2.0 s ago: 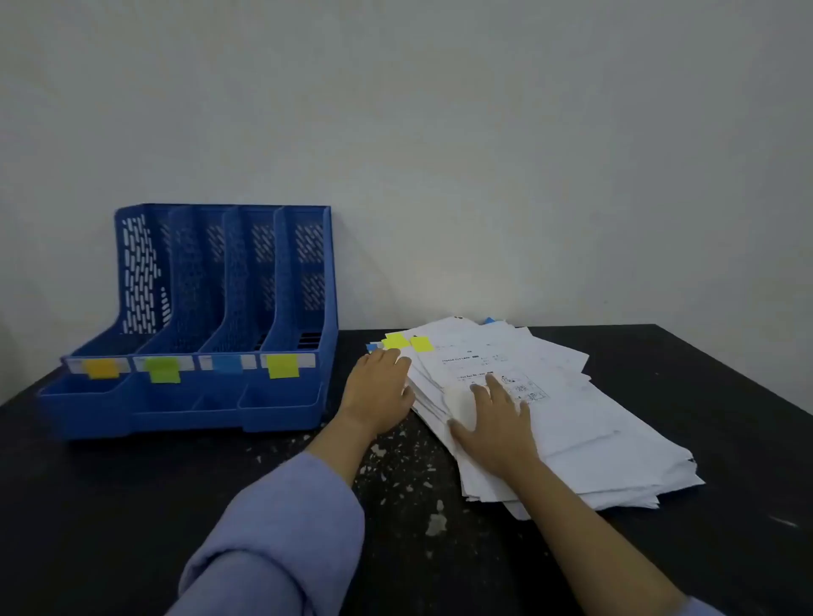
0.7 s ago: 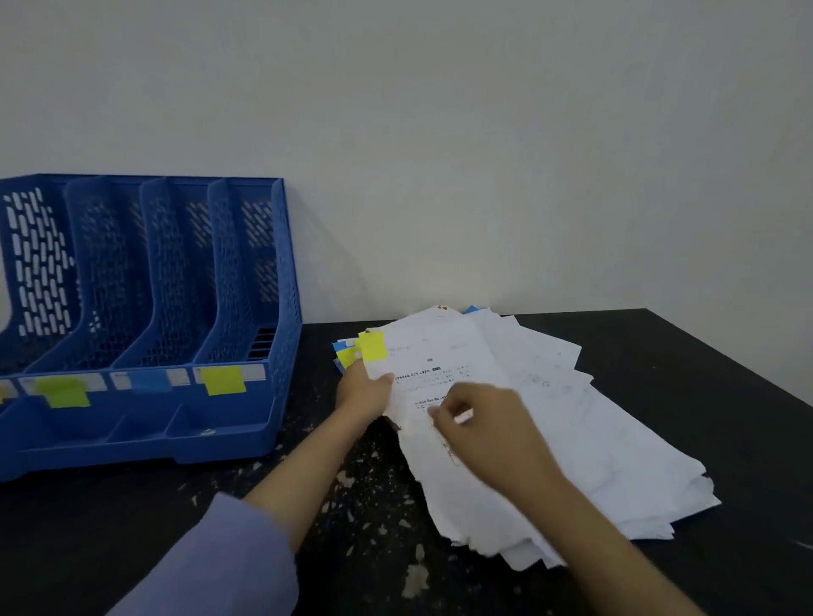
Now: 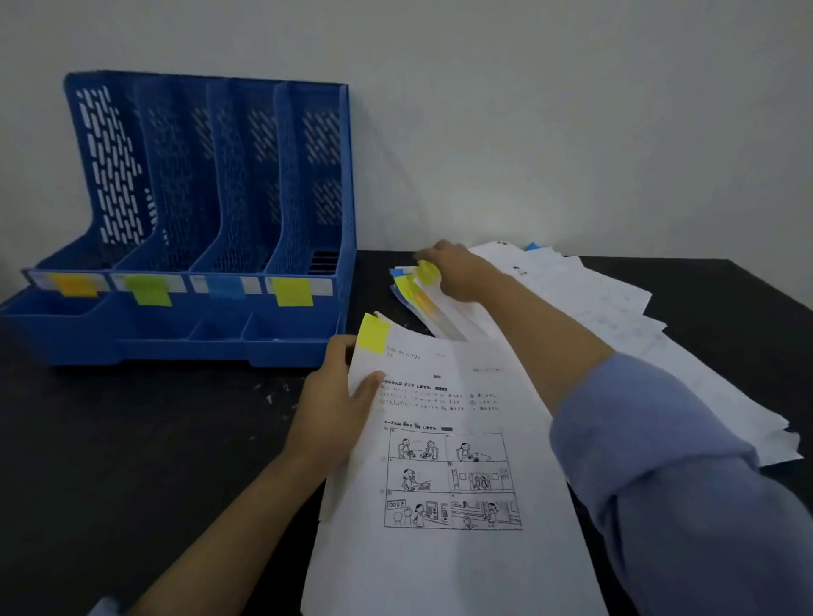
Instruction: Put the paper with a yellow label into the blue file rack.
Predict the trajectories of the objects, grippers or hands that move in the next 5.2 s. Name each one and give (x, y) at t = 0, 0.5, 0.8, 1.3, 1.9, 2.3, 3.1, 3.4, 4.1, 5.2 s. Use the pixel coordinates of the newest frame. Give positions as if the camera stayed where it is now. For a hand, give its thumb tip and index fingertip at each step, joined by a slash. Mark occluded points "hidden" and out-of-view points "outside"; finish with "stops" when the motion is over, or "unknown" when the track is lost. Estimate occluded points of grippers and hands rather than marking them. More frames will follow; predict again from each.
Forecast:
yellow-labeled paper with comic panels: (451, 476) (447, 467) (447, 466) (449, 467) (378, 482) (341, 482) (337, 490) (331, 497) hidden hidden
yellow-labeled paper with text: (559, 318) (491, 309) (475, 309) (585, 352) (561, 494) (477, 464) (457, 466) (454, 471) (446, 460) (278, 276)
left hand: (380, 368)/(365, 344) (376, 370)/(361, 340) (376, 369)/(359, 338) (374, 368)/(370, 354) (348, 359)/(364, 361) (353, 342)/(371, 351) (348, 344)/(363, 347) (354, 337)/(369, 341) (370, 356)/(362, 334) (225, 212)/(209, 195)
right hand: (450, 275)/(420, 256) (450, 273)/(445, 271) (435, 274)/(430, 277) (534, 178)/(519, 192) (412, 261)/(391, 274) (395, 308)/(383, 307) (436, 313)/(441, 307) (418, 321)/(427, 315) (491, 325)/(496, 322) (429, 316)/(427, 308)

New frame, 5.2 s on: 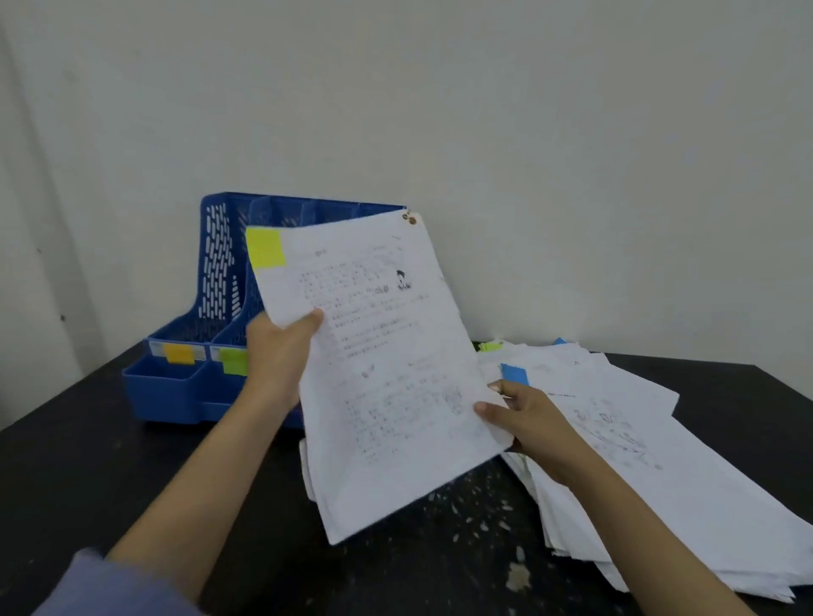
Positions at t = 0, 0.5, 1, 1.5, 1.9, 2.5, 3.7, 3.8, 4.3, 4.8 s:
yellow-labeled paper with text: (379, 362) (310, 241) (359, 242) (383, 224) (381, 239) (377, 253) (385, 274) (386, 273) (394, 174) (327, 243)
left hand: (319, 305)/(311, 293) (256, 187)/(256, 166) (317, 189)/(306, 174) (379, 125)/(347, 64) (374, 86)/(397, 114) (386, 219)/(390, 199) (401, 248)/(391, 217) (373, 228)/(384, 211) (338, 155)/(318, 139) (286, 200)/(290, 187)
right hand: (471, 400)/(469, 392) (391, 322)/(404, 306) (406, 232)/(404, 234) (423, 232)/(421, 230) (396, 249)/(401, 228) (365, 300)/(378, 261) (383, 303)/(391, 304) (399, 288)/(401, 291) (459, 152)/(466, 131) (379, 224)/(374, 221)

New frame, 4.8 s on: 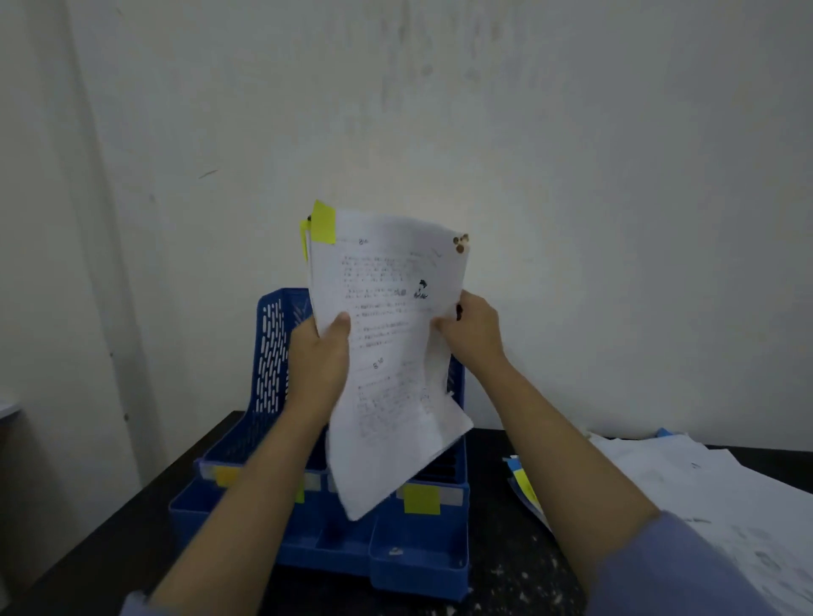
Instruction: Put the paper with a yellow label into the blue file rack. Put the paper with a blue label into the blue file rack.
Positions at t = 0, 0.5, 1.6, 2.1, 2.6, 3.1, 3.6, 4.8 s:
yellow-labeled paper with text: (387, 349) (389, 366) (403, 370) (409, 389) (420, 401) (430, 392) stops
blue-labeled paper with drawings: (743, 540) (743, 540) (743, 540) (743, 540) (743, 540) (743, 540) (743, 540) outside
left hand: (343, 309)/(347, 296) (334, 296)/(331, 314) (357, 329)/(349, 306) (374, 322)/(383, 289) (413, 329)/(393, 283) (447, 348)/(423, 311) (607, 507)/(616, 494) (671, 572)/(636, 505)
right hand: (441, 319)/(436, 318) (444, 327)/(436, 333) (378, 331)/(392, 299) (405, 333)/(408, 278) (408, 344)/(421, 300) (485, 373)/(470, 363) (659, 595)/(641, 573) (704, 570)/(694, 525)

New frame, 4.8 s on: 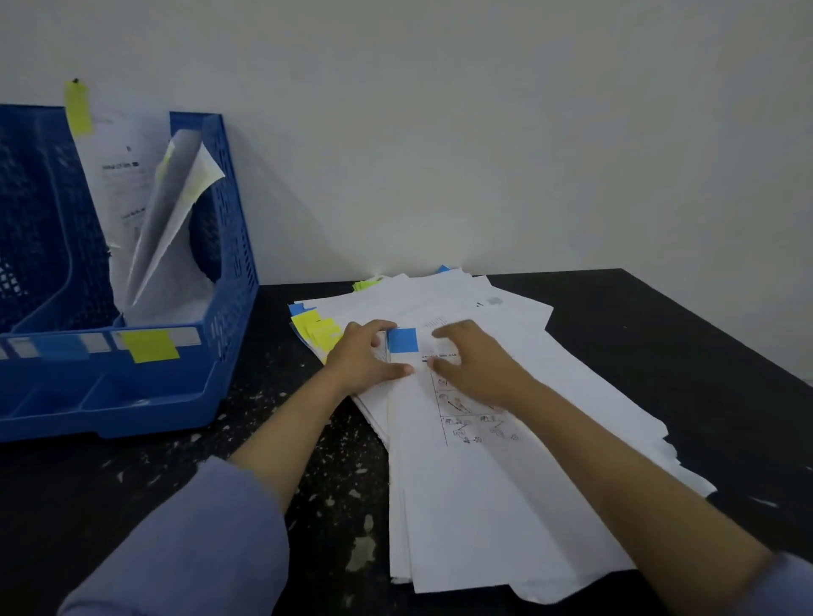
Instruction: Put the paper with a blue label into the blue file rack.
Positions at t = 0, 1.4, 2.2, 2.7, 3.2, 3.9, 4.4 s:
blue-labeled paper with drawings: (495, 451) (468, 424) (472, 418) (468, 423) (466, 421) (470, 393) (239, 343)
left hand: (411, 366)/(397, 323) (388, 316)/(392, 310) (399, 310)/(406, 301) (399, 321)/(400, 313) (409, 318)/(423, 334) (377, 275)/(386, 287) (59, 123)/(54, 121)
right hand: (426, 357)/(430, 328) (424, 346)/(420, 317) (433, 331)/(431, 323) (439, 328)/(444, 321) (432, 329)/(425, 319) (507, 267)/(532, 244) (412, 257)/(411, 240)

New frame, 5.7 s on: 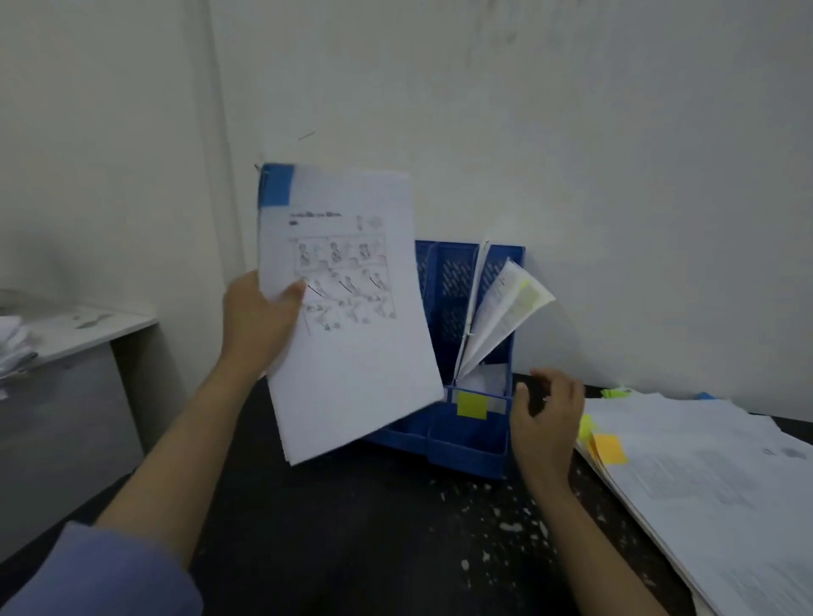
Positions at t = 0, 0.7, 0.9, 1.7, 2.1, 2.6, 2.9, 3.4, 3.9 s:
blue-labeled paper with drawings: (346, 305) (406, 278) (419, 277) (420, 306) (425, 309) (428, 312) (428, 320) (440, 323) (442, 324)
left hand: (302, 277)/(291, 264) (366, 262)/(370, 263) (382, 262)/(387, 260) (403, 305)/(404, 299) (397, 279)/(399, 276) (400, 287)/(401, 293) (406, 307)/(402, 312) (439, 287)/(424, 282) (437, 294)/(428, 276)
right hand: (522, 386)/(530, 373) (484, 429)/(513, 381) (484, 432)/(511, 383) (478, 435)/(510, 387) (478, 435)/(509, 387) (479, 436)/(510, 387) (479, 437)/(509, 388) (478, 436)/(509, 388) (476, 426)/(508, 386)

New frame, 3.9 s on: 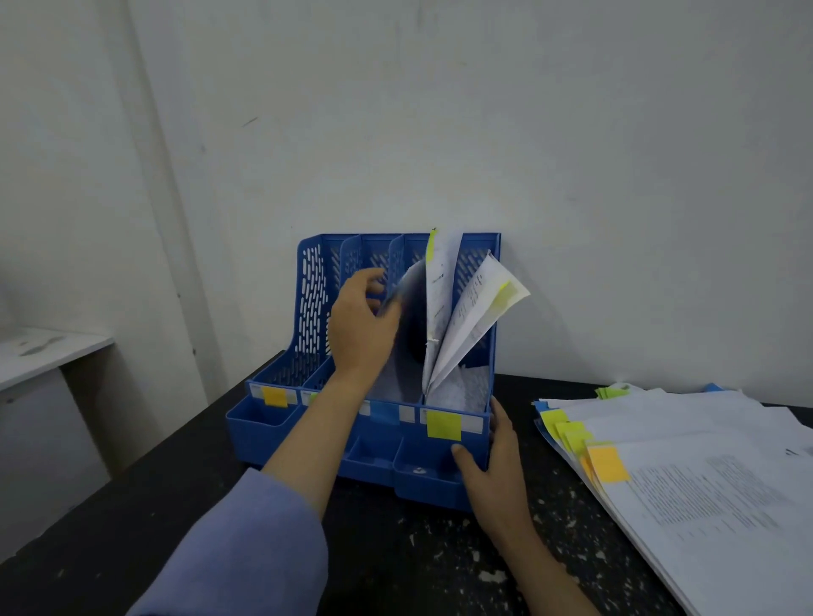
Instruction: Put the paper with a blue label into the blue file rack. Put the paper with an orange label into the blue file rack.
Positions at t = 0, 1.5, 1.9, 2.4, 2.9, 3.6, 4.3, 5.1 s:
yellow-labeled paper with text: (461, 324) (440, 280) (440, 293) (438, 293) (443, 308) (469, 335) stops
blue-labeled paper with drawings: (404, 330) (402, 363) (404, 337) (386, 325) (389, 328) (417, 335) stops
orange-labeled paper with text: (711, 521) (711, 521) (711, 521) (711, 521) (711, 521) (711, 521) outside outside
left hand: (395, 295)/(384, 276) (404, 276)/(408, 296) (412, 275)/(414, 304) (346, 288)/(356, 269) (376, 286)/(376, 264) (555, 403)/(559, 395) (643, 507)/(591, 444) (599, 539)/(592, 480)
right hand: (450, 447)/(487, 396) (427, 284)/(430, 273) (395, 329)/(420, 285) (438, 341)/(425, 282) (410, 346)/(437, 299) (638, 432)/(638, 429) outside outside

